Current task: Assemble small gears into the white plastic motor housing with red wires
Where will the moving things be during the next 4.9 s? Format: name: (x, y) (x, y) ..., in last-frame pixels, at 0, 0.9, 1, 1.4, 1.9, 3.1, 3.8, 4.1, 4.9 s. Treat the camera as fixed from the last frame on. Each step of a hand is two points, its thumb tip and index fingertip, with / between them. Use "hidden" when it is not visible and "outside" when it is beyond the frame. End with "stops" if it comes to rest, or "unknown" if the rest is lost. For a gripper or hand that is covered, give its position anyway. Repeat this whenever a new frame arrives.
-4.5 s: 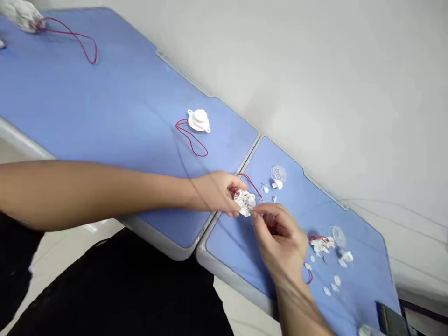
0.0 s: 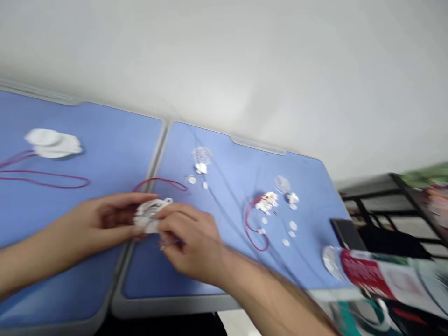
left hand: (144, 227)/(154, 200) (144, 238)/(159, 204) (145, 237)/(159, 204) (145, 241)/(160, 205) (143, 242)/(161, 205) (143, 240)/(161, 205) (142, 243)/(162, 206) (141, 245)/(162, 205) unknown
right hand: (161, 234)/(157, 245) (164, 230)/(153, 227) (164, 229)/(154, 226) (167, 231)/(154, 226) (167, 232)/(151, 226) (164, 229)/(151, 225) (165, 227)/(143, 234) (173, 219)/(164, 223) (168, 225)/(153, 220)

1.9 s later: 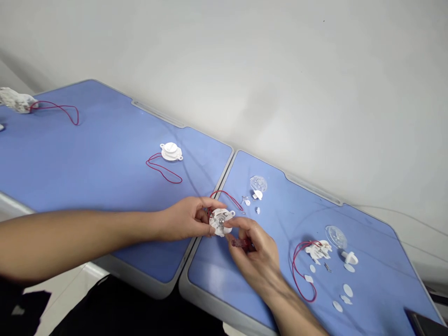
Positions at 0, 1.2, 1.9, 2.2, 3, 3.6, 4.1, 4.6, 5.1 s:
white plastic motor housing with red wires: (221, 221) (220, 221) (220, 222) (222, 223) hidden hidden (214, 215) (220, 220) (219, 220)
right hand: (233, 237)/(225, 227) (233, 233)/(226, 226) (233, 232)/(222, 231) (243, 228)/(238, 229) (237, 232)/(228, 223) (236, 236)/(223, 222) (240, 235)/(228, 227) (236, 230)/(232, 229) (230, 231)/(229, 227)

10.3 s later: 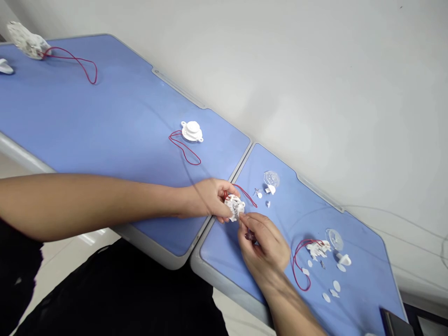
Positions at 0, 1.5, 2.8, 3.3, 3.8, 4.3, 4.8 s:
white plastic motor housing with red wires: (234, 206) (235, 207) (231, 210) (231, 214) (233, 208) (234, 209) (235, 212)
left hand: (233, 218)/(240, 201) (233, 222)/(241, 202) (221, 229)/(234, 205) (221, 244)/(236, 210) (230, 226)/(240, 205) stops

